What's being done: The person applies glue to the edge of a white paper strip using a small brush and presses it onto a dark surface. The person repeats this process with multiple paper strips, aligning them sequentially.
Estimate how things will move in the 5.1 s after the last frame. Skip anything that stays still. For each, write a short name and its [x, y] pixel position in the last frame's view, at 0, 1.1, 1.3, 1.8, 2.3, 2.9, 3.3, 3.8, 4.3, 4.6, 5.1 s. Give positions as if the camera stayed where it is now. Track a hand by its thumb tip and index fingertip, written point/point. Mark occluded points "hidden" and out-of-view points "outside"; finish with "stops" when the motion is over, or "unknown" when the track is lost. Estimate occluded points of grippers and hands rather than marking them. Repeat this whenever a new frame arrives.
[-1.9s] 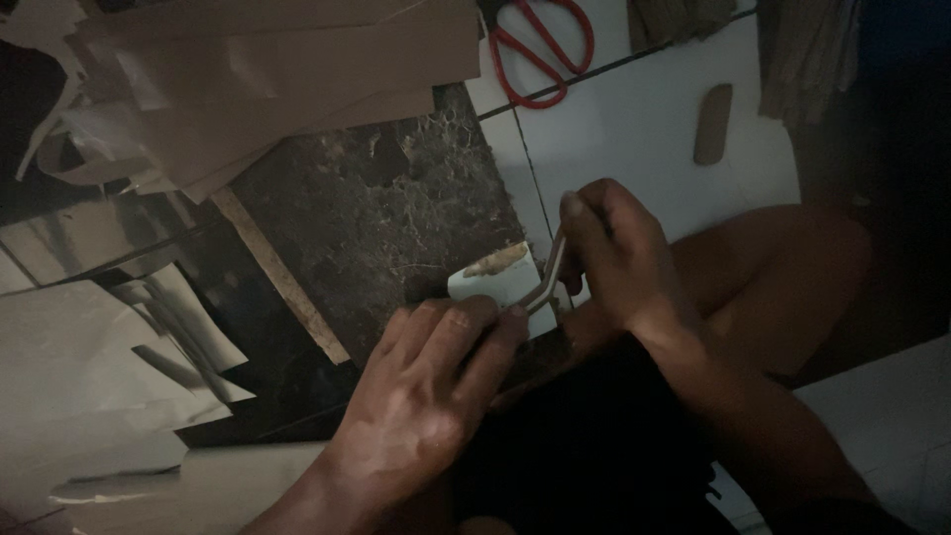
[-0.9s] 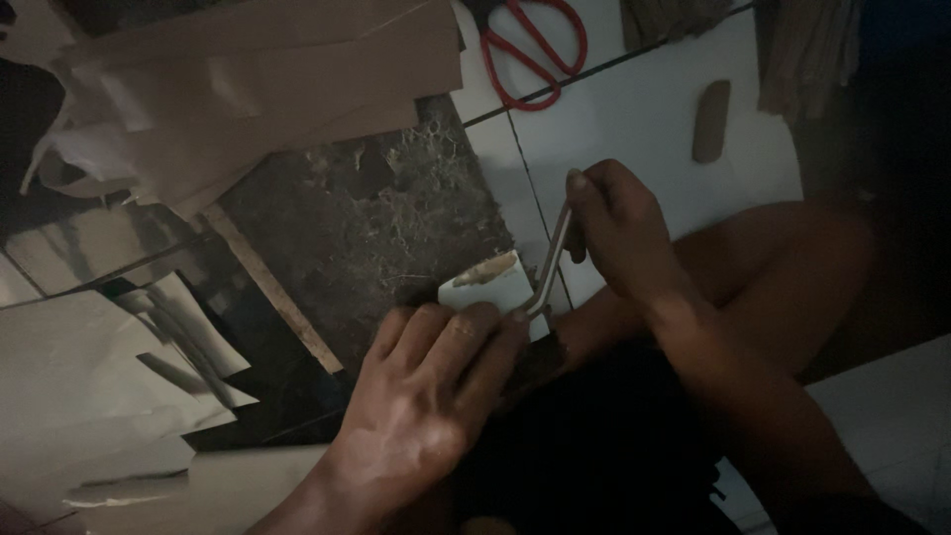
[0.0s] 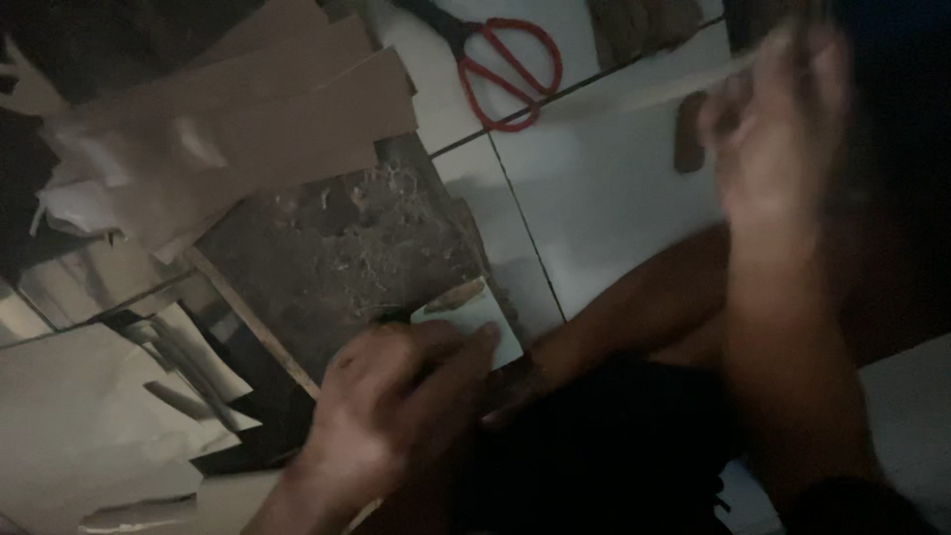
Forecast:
brown and white paper strip: hidden [366, 254] [390, 330] [383, 355] [398, 368] [451, 341] [479, 334] [505, 317] [522, 294] [527, 281] [548, 253]
left hand: [471, 379]/[493, 337] [307, 326]/[343, 289] [386, 426]/[391, 358] [429, 373]/[453, 328] [433, 391]/[462, 344] [468, 377]/[470, 347] [484, 392]/[472, 354] [475, 389]/[475, 350] [472, 384]/[474, 351] [476, 374]/[486, 351] [483, 376]/[494, 329]
right hand: [762, 54]/[758, 56] [609, 186]/[609, 179] [558, 259]/[554, 241] [526, 322]/[496, 299] [528, 332]/[517, 320] [521, 276]/[517, 290] [536, 261]/[531, 277] [544, 229]/[546, 246] [548, 205]/[549, 225] [554, 194]/[554, 210] [602, 171]/[597, 188]

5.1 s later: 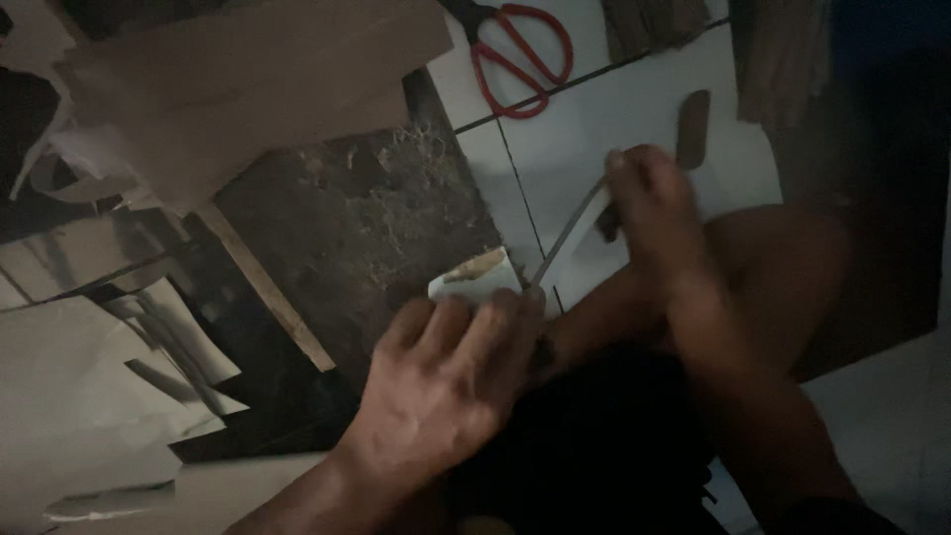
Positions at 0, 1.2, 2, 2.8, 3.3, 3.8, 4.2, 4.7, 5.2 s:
brown and white paper strip: [566, 233] [416, 349] [428, 349] [474, 323] [500, 316] [514, 310] [520, 306] [527, 302] [532, 286]
left hand: [506, 347]/[520, 298] [450, 364]/[467, 307] [461, 371]/[493, 326] [471, 365]/[496, 317] [473, 370]/[497, 321] [475, 369]/[497, 329] [479, 373]/[494, 329] [485, 368]/[501, 330] [497, 373]/[502, 330]
right hand: [616, 161]/[609, 178] [555, 305]/[519, 279] [558, 312]/[531, 302] [539, 262]/[535, 277] [546, 255]/[538, 272] [547, 242]/[540, 258] [545, 232]/[542, 247] [541, 215]/[541, 236] [537, 203]/[536, 224]

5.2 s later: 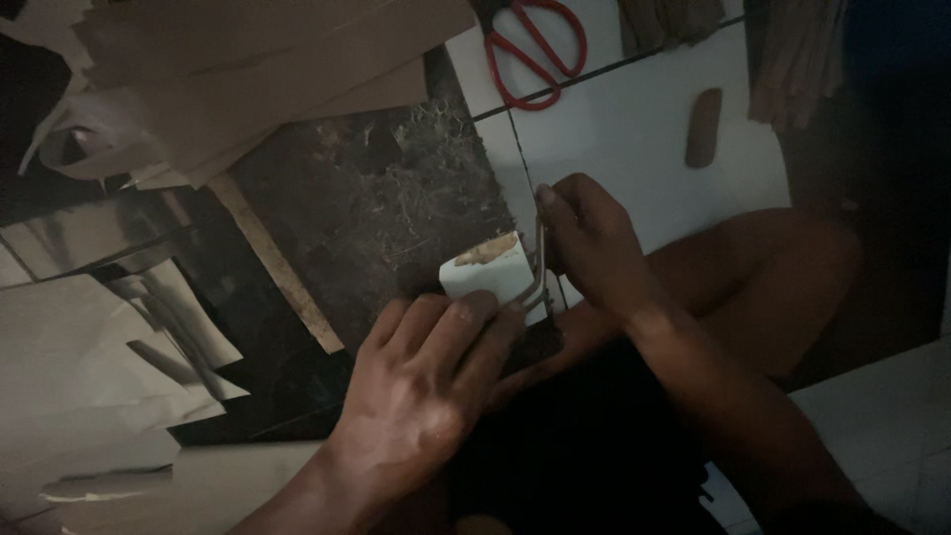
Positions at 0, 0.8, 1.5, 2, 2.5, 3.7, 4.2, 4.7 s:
brown and white paper strip: [538, 275] [538, 260] [728, 142] outside hidden hidden hidden hidden
brown and white paper strip: hidden hidden hidden hidden [261, 13] [396, 334] [436, 326] [477, 315]
left hand: [502, 359]/[509, 315] [522, 355]/[513, 320] [507, 354]/[535, 304] [304, 99]/outside [296, 102]/[285, 37] [444, 355]/[481, 305] [514, 365]/[503, 301] [518, 375]/[498, 318]
right hand: [544, 193]/[543, 215] [538, 183]/[541, 206] [784, 121]/[774, 125] outside [650, 149]/[647, 148] [551, 275]/[524, 277] [558, 259]/[552, 251] [546, 250]/[541, 260]

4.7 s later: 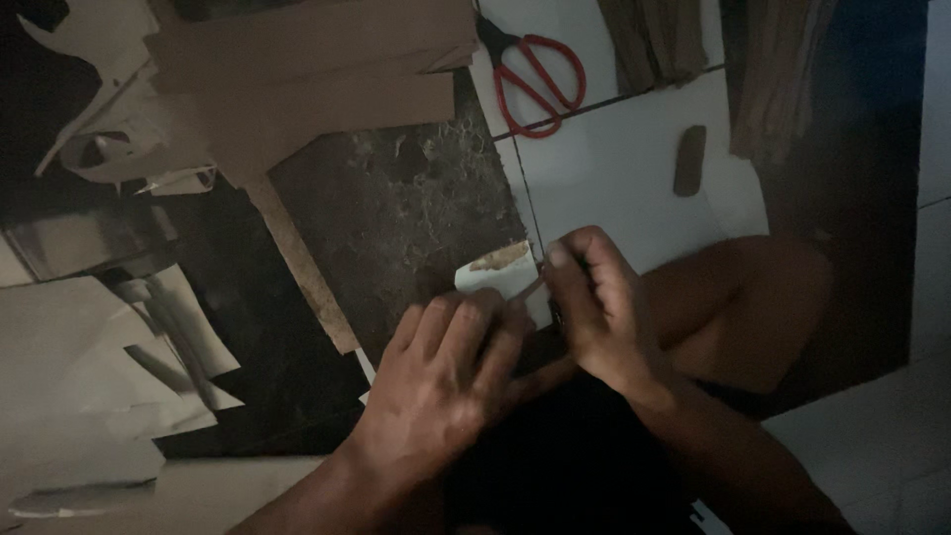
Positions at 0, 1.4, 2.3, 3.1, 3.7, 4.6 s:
brown and white paper strip: [490, 315] [555, 263] [598, 260] [428, 344] [427, 348] [477, 327]
left hand: [530, 370]/[512, 315] [515, 357]/[517, 320] [565, 347]/[537, 248] [482, 356]/[500, 294] [500, 362]/[514, 319] [502, 351]/[515, 314]
right hand: [554, 255]/[548, 266] [585, 189]/[581, 211] [743, 294]/[711, 300] [569, 307]/[540, 278] [571, 309]/[546, 296] [557, 266]/[550, 283]

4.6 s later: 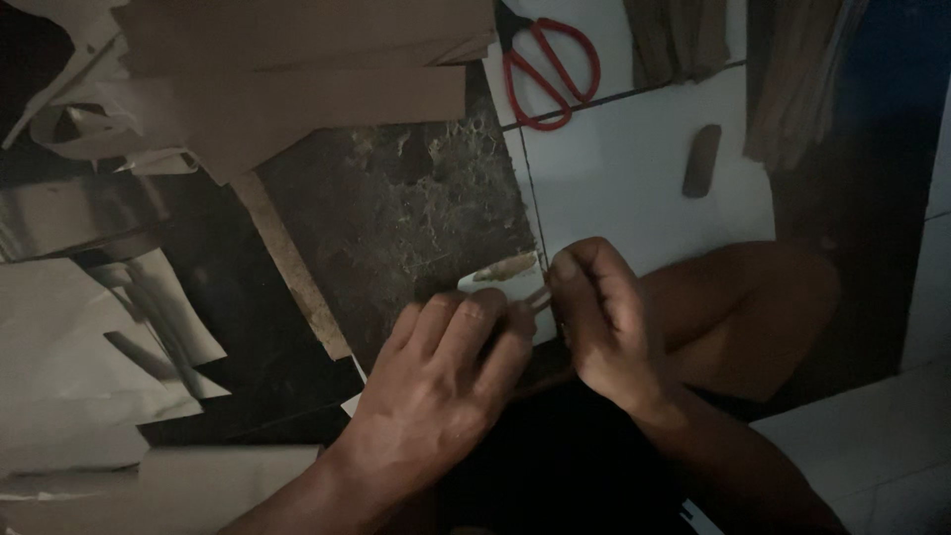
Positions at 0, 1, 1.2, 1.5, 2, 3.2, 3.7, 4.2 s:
brown and white paper strip: [475, 327] [535, 301] [541, 299] [548, 291] [555, 280] [561, 255] [691, 159] [707, 2]
left hand: [501, 354]/[517, 317] [501, 348]/[520, 322] [501, 350]/[522, 318] [503, 347]/[521, 320] [503, 351]/[522, 324] [506, 351]/[529, 330] [509, 377]/[552, 301] [494, 364]/[536, 310]
right hand: [563, 266]/[554, 283] [569, 230]/[557, 251] [570, 228]/[559, 245] [572, 219]/[562, 235] [576, 203]/[570, 225] [584, 177]/[579, 201] [792, 111]/[781, 112] [696, 70]/[702, 55]

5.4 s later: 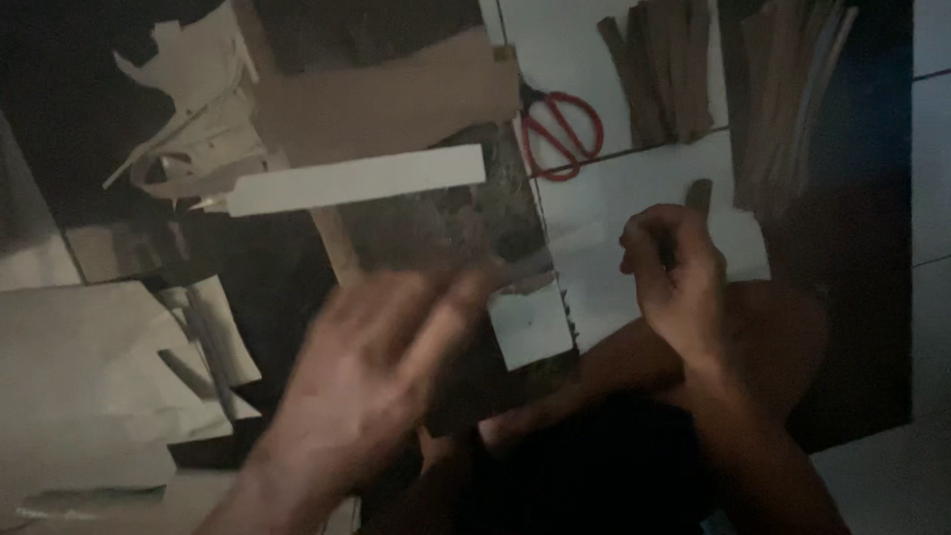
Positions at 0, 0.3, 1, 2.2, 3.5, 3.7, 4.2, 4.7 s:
brown and white paper strip: [498, 275] [470, 330] [460, 356] [529, 335] [588, 287] [638, 261] [541, 306] [465, 362]
left hand: [419, 347]/[474, 264] [454, 413]/[477, 306] [496, 382]/[526, 337] [518, 375]/[533, 347] [524, 382]/[556, 333] [531, 379]/[546, 321] [519, 350]/[519, 314] [497, 374]/[530, 327]
right hand: [634, 235]/[636, 230] [586, 321]/[566, 292] [577, 329]/[560, 322] [581, 283]/[568, 302] [628, 234]/[618, 246] [733, 237]/[719, 250] [557, 442]/[558, 426] [568, 338]/[557, 314]

